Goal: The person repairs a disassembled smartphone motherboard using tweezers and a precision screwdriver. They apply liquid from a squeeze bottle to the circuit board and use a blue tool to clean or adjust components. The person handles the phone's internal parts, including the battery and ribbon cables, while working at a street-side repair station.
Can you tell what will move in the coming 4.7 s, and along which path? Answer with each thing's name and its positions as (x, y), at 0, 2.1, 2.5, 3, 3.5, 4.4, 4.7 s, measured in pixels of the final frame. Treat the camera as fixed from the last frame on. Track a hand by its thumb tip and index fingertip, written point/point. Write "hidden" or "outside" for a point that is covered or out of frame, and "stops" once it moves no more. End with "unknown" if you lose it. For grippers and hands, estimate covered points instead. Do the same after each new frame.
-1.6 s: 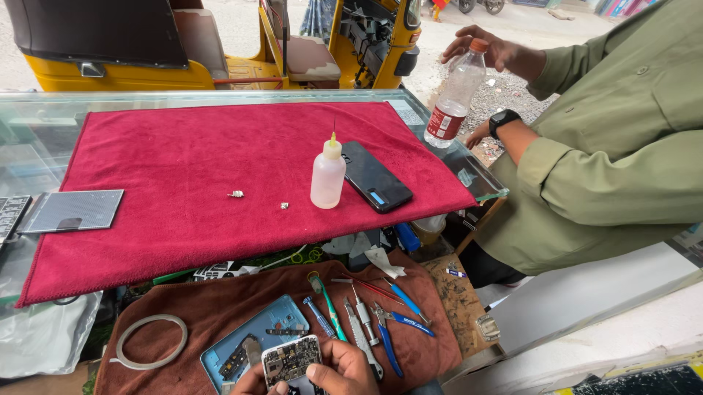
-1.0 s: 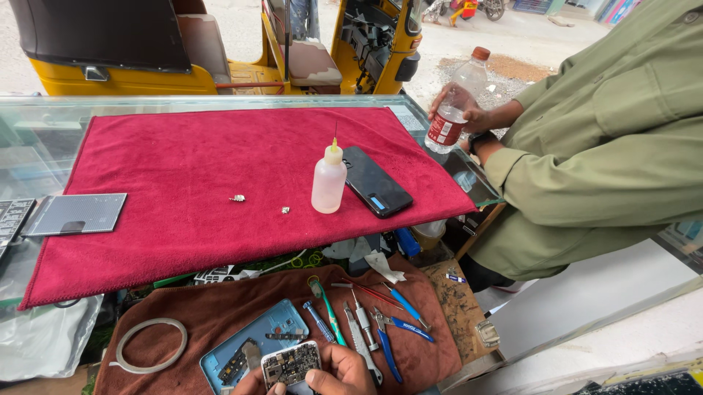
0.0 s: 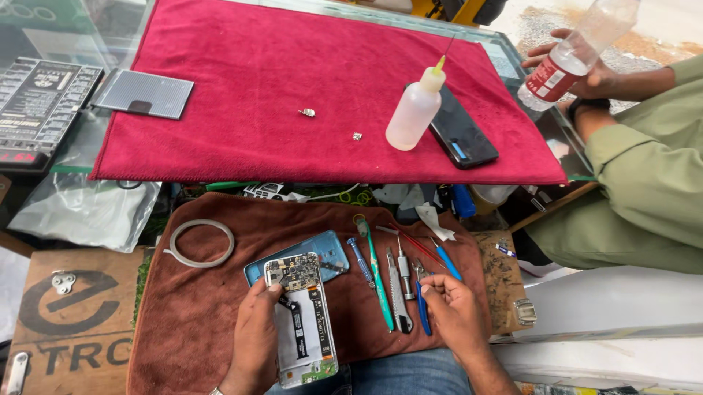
opened white smartphone with exposed motherboard: (301, 320) (323, 258) (291, 264) (320, 289) stops
red tweezers: (417, 245) (429, 312) (430, 328) (446, 356) (426, 352) (481, 351) (478, 346)
left hand: (274, 287)/(289, 276) (314, 262)/(302, 234) (320, 281)/(306, 242) (374, 326)/(364, 271) (382, 329)/(366, 274) stops
right hand: (423, 287)/(420, 281) (411, 282)/(400, 291) (417, 302)/(410, 282) (443, 370)/(477, 350) (424, 359)/(452, 361) (472, 344)/(477, 326) (472, 339)/(474, 324)

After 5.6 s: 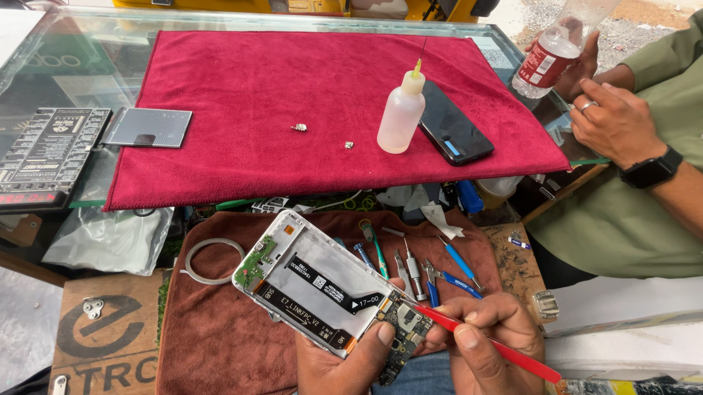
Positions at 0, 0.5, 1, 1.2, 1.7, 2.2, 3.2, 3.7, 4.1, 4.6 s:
opened white smartphone with exposed motherboard: (330, 294) (331, 296) (331, 296) (332, 297) (334, 298) (337, 296) (367, 317) (351, 299) (361, 307) (337, 296)
red tweezers: (483, 340) (479, 341) (479, 341) (482, 342) (486, 342) (469, 349) (460, 349) (463, 352) (455, 350) (460, 344)
left hand: (382, 331)/(368, 281) (383, 330)/(366, 279) (382, 329)/(364, 277) (383, 329)/(368, 281) (384, 329)/(370, 280) (399, 333)/(386, 293) (413, 335)/(407, 300) (406, 331)/(405, 302) (409, 328)/(404, 299) (400, 333)/(392, 295)
right hand: (469, 334)/(475, 321) (469, 334)/(473, 322) (466, 334)/(472, 322) (469, 333)/(475, 321) (474, 336)/(479, 321) (432, 323)/(438, 299) (424, 317)/(432, 303) (423, 317)/(426, 304) (418, 314)/(419, 306) (421, 321)/(426, 300)

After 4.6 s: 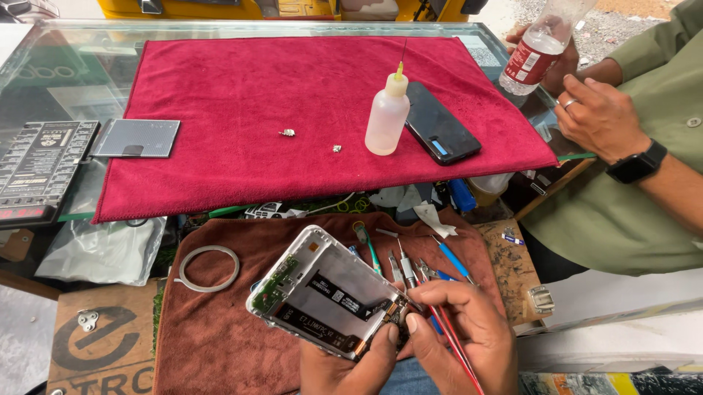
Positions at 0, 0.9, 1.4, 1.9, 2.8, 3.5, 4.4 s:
opened white smartphone with exposed motherboard: (327, 296) (352, 346) (361, 350) (339, 296) (338, 296) (331, 298) (319, 297)
red tweezers: (451, 340) (455, 352) (442, 353) (480, 343) (464, 372) (479, 358) (425, 357)
left hand: (391, 331)/(383, 294) (404, 326)/(383, 296) (401, 329)/(380, 297) (392, 336)/(384, 292) (402, 335)/(388, 304) (395, 334)/(377, 300) (387, 334)/(375, 308)
right hand: (412, 319)/(416, 298) (412, 317)/(423, 306) (407, 322)/(419, 308) (452, 316)/(445, 294) (421, 335)/(413, 330) (462, 359)/(488, 351) (425, 376)/(456, 369)

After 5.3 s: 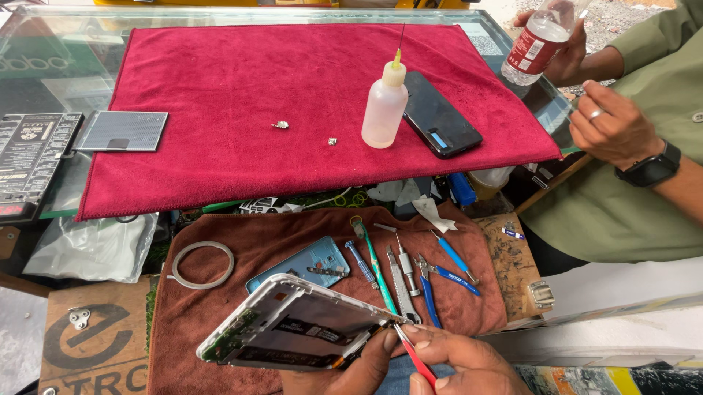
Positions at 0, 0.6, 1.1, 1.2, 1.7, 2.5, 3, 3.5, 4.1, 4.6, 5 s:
opened white smartphone with exposed motherboard: (299, 325) (318, 358) (310, 337) (309, 335) (303, 308) (304, 308) (301, 306) (315, 303) (318, 304) (317, 309) (316, 294)
red tweezers: (417, 360) (421, 361) (433, 362) (433, 361) (455, 357) (440, 359) (434, 358) (466, 350) (459, 358) (449, 364) (418, 376)
left hand: (420, 346)/(405, 326) (424, 348)/(409, 328) (432, 349)/(416, 329) (431, 349)/(415, 329) (388, 332)/(372, 313) (389, 330)/(371, 310) (388, 329)/(373, 310) (391, 331)/(379, 308) unknown
right hand: (413, 374)/(443, 372) (422, 377)/(430, 357) (432, 366)/(455, 362) (433, 366)/(456, 357) (443, 360)/(470, 344) (427, 350)/(443, 343) (415, 341)/(437, 343) (436, 327)/(428, 304) (412, 329)/(422, 310) (408, 330)/(413, 312) (391, 326)/(392, 307)

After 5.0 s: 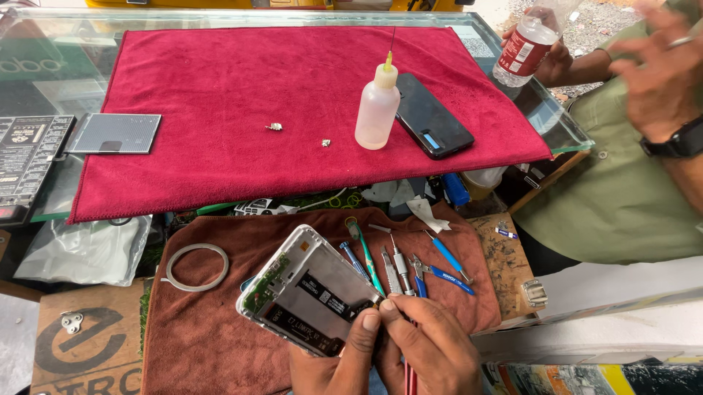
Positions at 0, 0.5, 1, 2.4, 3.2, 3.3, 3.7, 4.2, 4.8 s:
opened white smartphone with exposed motherboard: (310, 294) (314, 287) (377, 285) (381, 343) (382, 347) (382, 347) (382, 348) (374, 353) (371, 358)
red tweezers: (411, 373) (439, 366) (520, 289) (503, 313) (501, 315) (499, 315) (502, 324) (494, 358) (486, 363)
left hand: (364, 314)/(356, 298) (334, 300)/(336, 276) (262, 321)/(351, 282) (387, 315)/(385, 295) (396, 323)/(391, 308) (395, 322)/(391, 309) (401, 328)/(395, 313) (397, 342)/(382, 345) (395, 347)/(379, 350)
right hand: (384, 325)/(385, 306) (384, 347)/(361, 315) (456, 266)/(440, 263) (463, 316)/(465, 297) (457, 322)/(463, 305) (456, 320)/(463, 306) (456, 322)/(463, 311) (446, 348)/(460, 339) (445, 353)/(459, 343)

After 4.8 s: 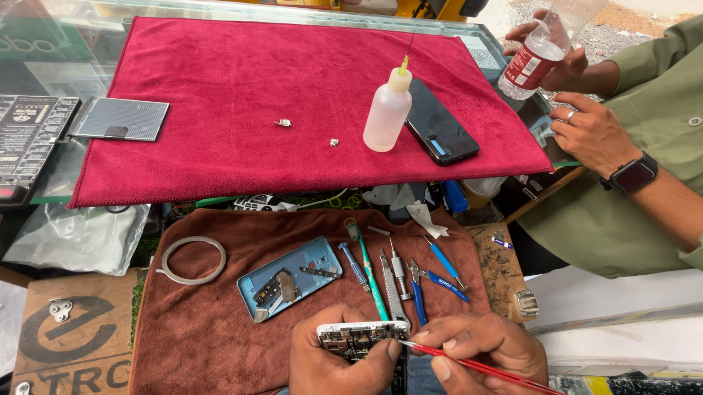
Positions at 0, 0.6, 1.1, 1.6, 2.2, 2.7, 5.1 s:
opened white smartphone with exposed motherboard: (367, 358) (369, 352) (374, 345) (374, 345) (370, 341) (376, 338) (383, 309)
red tweezers: (481, 368) (486, 353) (468, 350) (463, 351) (459, 350) (501, 351) hidden
left hand: (391, 347)/(375, 350) (386, 330)/(380, 327) (381, 309)/(383, 299) (383, 310)/(384, 299) (386, 315)/(386, 303) (400, 327)/(396, 316) (400, 308)/(395, 298)
right hand: (441, 356)/(456, 347) (435, 341)/(448, 331) (434, 339)/(445, 327) (432, 339)/(443, 326) (430, 337)/(442, 326) (425, 322)/(418, 303) unknown

